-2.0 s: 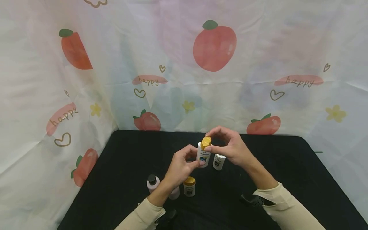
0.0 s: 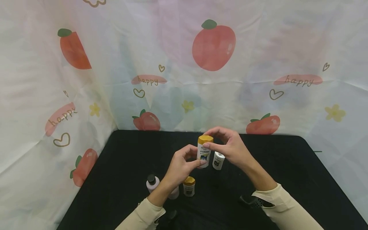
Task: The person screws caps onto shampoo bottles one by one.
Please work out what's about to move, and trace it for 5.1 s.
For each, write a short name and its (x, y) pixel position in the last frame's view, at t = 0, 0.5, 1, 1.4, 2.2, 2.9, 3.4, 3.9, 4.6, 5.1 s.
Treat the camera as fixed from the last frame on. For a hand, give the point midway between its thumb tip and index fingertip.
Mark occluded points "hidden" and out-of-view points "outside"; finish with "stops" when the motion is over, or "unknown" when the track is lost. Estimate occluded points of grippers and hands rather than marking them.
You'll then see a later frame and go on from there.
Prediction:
white shampoo bottle: (204, 155) (204, 153) (203, 154) (203, 152) (203, 155) (201, 153) (202, 158) (201, 160) (203, 166) (204, 173)
gold bottle cap: (205, 139) (206, 138) (206, 139) (206, 137) (206, 140) (204, 142) (203, 146) (204, 148) (205, 155) (205, 162)
left hand: (210, 157) (211, 156) (209, 155) (210, 153) (209, 156) (209, 152) (211, 151) (211, 153) (212, 159) (213, 166)
right hand: (211, 141) (211, 140) (210, 141) (210, 140) (210, 142) (210, 143) (210, 146) (208, 148) (208, 155) (210, 162)

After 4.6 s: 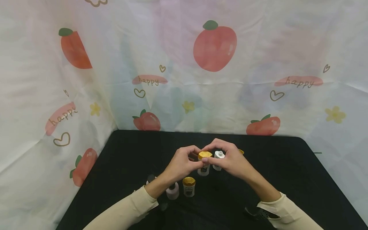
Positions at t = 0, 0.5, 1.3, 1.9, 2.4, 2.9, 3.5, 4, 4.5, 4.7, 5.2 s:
white shampoo bottle: (204, 167) (204, 174) (204, 184) (204, 188) stops
gold bottle cap: (205, 155) (206, 162) (206, 174) (205, 179) stops
left hand: (212, 160) (213, 166) (213, 178) (211, 183) (211, 183) (212, 184) (212, 170) (214, 159) (219, 153) (220, 153) (224, 156)
right hand: (209, 156) (211, 163) (211, 173) (210, 180) (210, 180) (212, 180) (223, 168) (240, 150) (244, 148) (245, 148) (246, 150)

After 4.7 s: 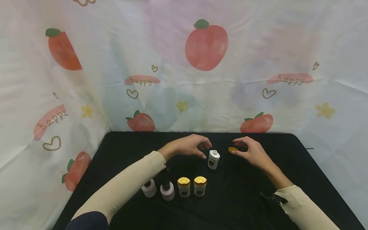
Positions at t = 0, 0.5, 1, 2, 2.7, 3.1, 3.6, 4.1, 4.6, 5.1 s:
white shampoo bottle: (213, 160) (213, 160) (213, 160) (209, 157) (201, 146) (196, 143) (190, 143) (185, 143) stops
left hand: (215, 152) (219, 155) (220, 159) (217, 154) (208, 142) (202, 137) (199, 134) (194, 133) (194, 135) (195, 142)
right hand: (239, 147) (241, 148) (240, 150) (239, 149) (239, 150) (237, 150) (236, 149) (234, 149) stops

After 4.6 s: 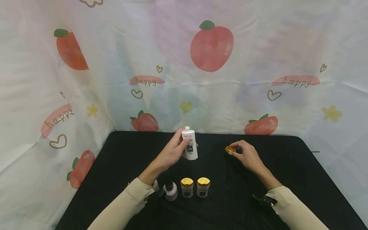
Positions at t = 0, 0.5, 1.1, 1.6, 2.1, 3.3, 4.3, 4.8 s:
white shampoo bottle: (190, 144) (190, 143) (190, 147) (193, 150) (199, 151) (201, 153) stops
gold bottle cap: (231, 149) (230, 149) (222, 146) (218, 143) (217, 141) (207, 135) stops
left hand: (198, 136) (199, 143) (199, 151) (199, 153) (204, 154) (208, 156) stops
right hand: (236, 150) (235, 149) (227, 146) (224, 143) (222, 140) (215, 135) (212, 138) (215, 138)

